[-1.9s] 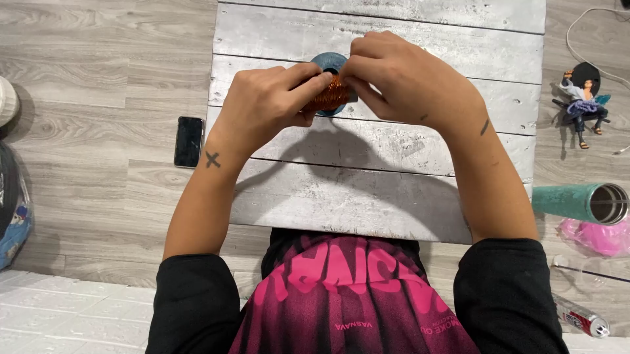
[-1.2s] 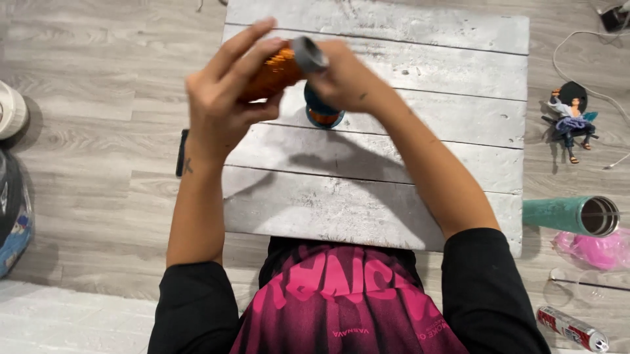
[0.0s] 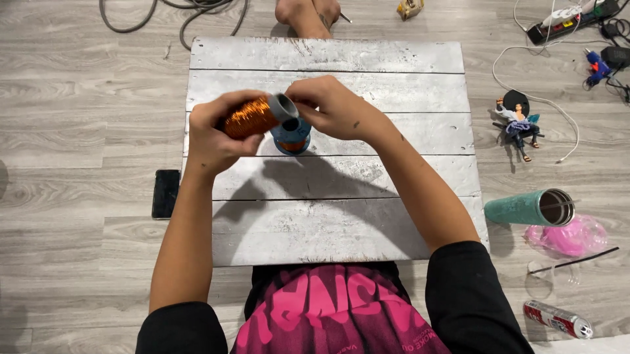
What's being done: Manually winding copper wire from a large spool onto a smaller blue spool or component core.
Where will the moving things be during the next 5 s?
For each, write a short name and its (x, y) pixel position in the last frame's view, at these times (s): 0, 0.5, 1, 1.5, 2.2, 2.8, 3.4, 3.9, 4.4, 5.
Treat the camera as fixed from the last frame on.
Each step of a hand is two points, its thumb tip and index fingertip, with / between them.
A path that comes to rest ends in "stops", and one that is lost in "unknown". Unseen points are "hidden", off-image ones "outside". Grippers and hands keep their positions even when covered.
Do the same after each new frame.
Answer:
gray tube wound with copper wire: (253, 117) (245, 103) (212, 93) (232, 95) (278, 133) (273, 115) (282, 122) (259, 120) (264, 132) (281, 130)
left hand: (271, 137)/(264, 94) (258, 115)/(244, 75) (231, 101)/(199, 64) (246, 105)/(227, 67) (286, 151)/(287, 112) (285, 121)/(279, 89) (288, 131)/(269, 101) (259, 129)/(265, 88) (254, 134)/(266, 96) (267, 125)/(264, 94)
right hand: (292, 101)/(282, 107) (283, 123)/(280, 121) (269, 111)/(258, 110) (270, 137)/(269, 140) (305, 105)/(299, 105) (299, 122)/(307, 125) (306, 127)/(291, 84) (271, 148)/(289, 123) (279, 147)/(291, 141) (294, 154)/(250, 97)

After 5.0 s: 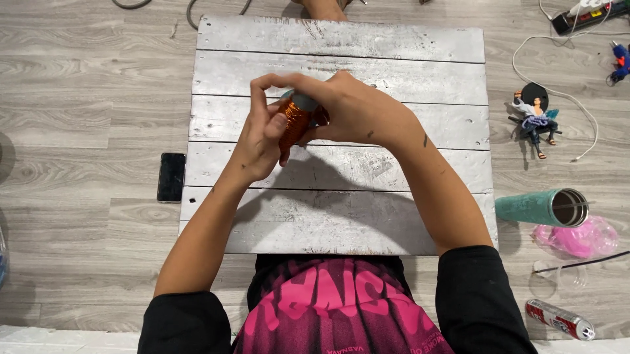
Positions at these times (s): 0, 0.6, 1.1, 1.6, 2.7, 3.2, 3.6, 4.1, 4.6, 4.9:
gray tube wound with copper wire: (294, 118) (277, 107) (282, 121) (285, 124) (284, 119) (284, 123) (284, 125) (277, 100) (289, 135) (283, 180)
left hand: (281, 112)/(278, 80) (295, 121)/(269, 88) (298, 130)/(283, 86) (302, 149)/(291, 109) (300, 129)/(286, 106) (297, 123)/(285, 113) (291, 127)/(278, 125) (297, 110)/(265, 69) (312, 160)/(309, 141) (280, 218)/(294, 198)
right hand: (306, 144)/(264, 82) (286, 133)/(284, 83) (284, 143)/(281, 98) (283, 153)/(265, 89) (283, 141)/(285, 95) (288, 145)/(285, 107) (287, 148)/(287, 107) (276, 125)/(285, 80) (294, 167)/(284, 113) (314, 133)/(320, 117)

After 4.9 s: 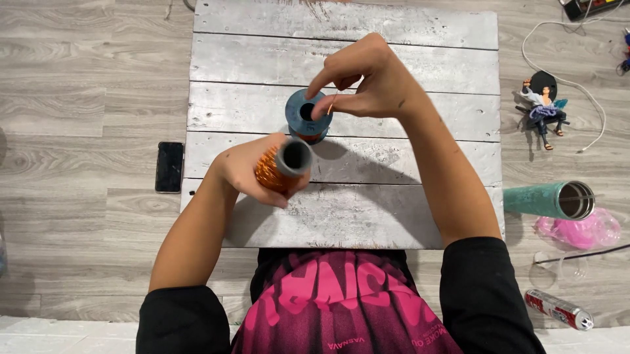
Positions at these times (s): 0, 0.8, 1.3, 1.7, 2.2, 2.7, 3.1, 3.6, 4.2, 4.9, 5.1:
gray tube wound with copper wire: (280, 169) (238, 3) (276, 26) (303, 43) outside outside outside outside outside (242, 96) (227, 84)
left hand: (277, 208)/(292, 188) (251, 15)/outside outside (280, 72)/(282, 53) outside (313, 23)/outside outside outside outside (215, 82)/(225, 62) (197, 107)/(203, 50)
right hand: (313, 119)/(320, 102) (279, 42)/(274, 57) (315, 5)/(317, 35) outside (329, 19)/(311, 36) (323, 19)/(313, 27) (318, 15)/(314, 16) outside (299, 69)/(275, 70) (268, 53)/(252, 60) (261, 61)/(247, 67)

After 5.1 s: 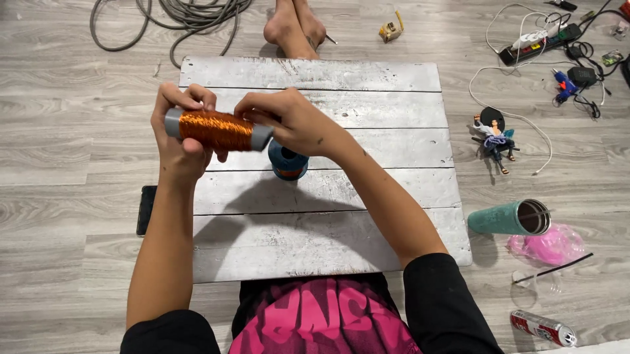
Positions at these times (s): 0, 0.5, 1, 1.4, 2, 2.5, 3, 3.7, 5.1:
gray tube wound with copper wire: (217, 130) (171, 91) (218, 125) (197, 113) (231, 130) (207, 102) (243, 139) (218, 108) (240, 106)
left hand: (192, 148)/(197, 104) (168, 83)/(135, 81) (224, 125)/(203, 102) (165, 130)/(169, 96) (242, 141)/(220, 111) (224, 115)/(203, 93) (250, 158)/(236, 130) (235, 121)/(217, 104) (254, 123)/(241, 105)
right hand: (246, 111)/(234, 115) (224, 168)/(220, 165) (247, 122)/(236, 115) (238, 134)/(234, 136) (263, 109)/(262, 108) (239, 160)/(234, 157) (270, 104)/(263, 106) (263, 143)/(249, 142) (262, 145)/(264, 144)

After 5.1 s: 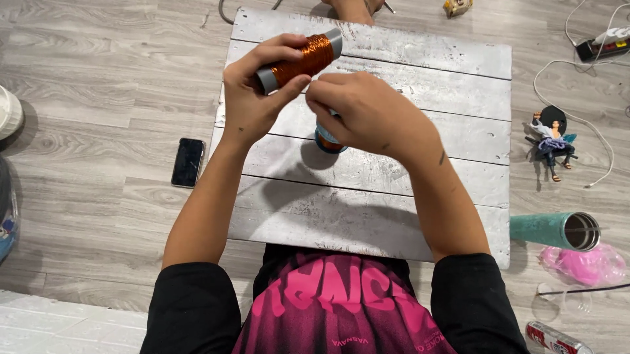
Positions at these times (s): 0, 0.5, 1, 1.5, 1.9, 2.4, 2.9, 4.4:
gray tube wound with copper wire: (299, 61) (320, 93) (320, 103) (284, 64) (301, 95) (300, 93) (287, 62) (291, 66)
left hand: (310, 82)/(301, 60) (323, 114)/(315, 94) (316, 122)/(308, 96) (282, 67)/(264, 42) (306, 98)/(288, 72) (297, 96)/(281, 70) (287, 70)/(266, 52) (294, 76)/(275, 56)
right hand: (317, 109)/(320, 108) (365, 61)/(357, 57) (337, 70)/(333, 70) (327, 111)/(320, 112) (340, 79)/(333, 78) (330, 85)/(324, 86) (315, 126)/(303, 112) (326, 131)/(321, 133)

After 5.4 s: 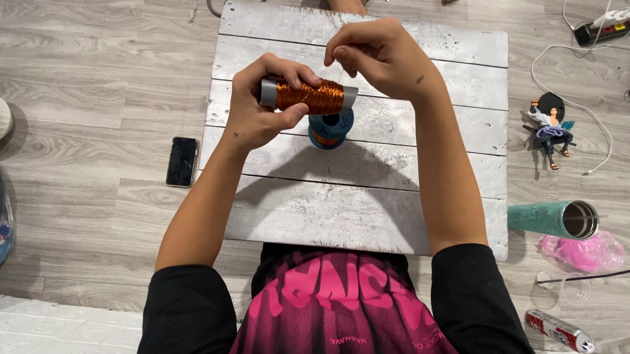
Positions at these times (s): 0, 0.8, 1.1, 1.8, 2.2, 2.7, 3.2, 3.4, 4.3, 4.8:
gray tube wound with copper wire: (308, 95) (299, 89) (283, 55) (304, 83) (286, 66) (285, 63) (296, 88) (283, 59) (290, 77) (265, 68)
left hand: (307, 112)/(293, 86) (297, 106)/(279, 78) (284, 84)/(258, 64) (303, 110)/(285, 76) (286, 93)/(272, 54) (288, 86)/(280, 54) (290, 110)/(282, 75) (277, 84)/(267, 47) (305, 106)/(306, 87) (246, 78)/(248, 60)
right hand: (336, 55)/(332, 63) (318, 68)/(313, 73) (300, 95)/(296, 109) (329, 58)/(325, 58) (316, 83)/(306, 75) (325, 52)/(323, 53) (321, 64)/(314, 72) (324, 47)/(308, 53) (298, 95)/(301, 75) (292, 96)/(290, 100)

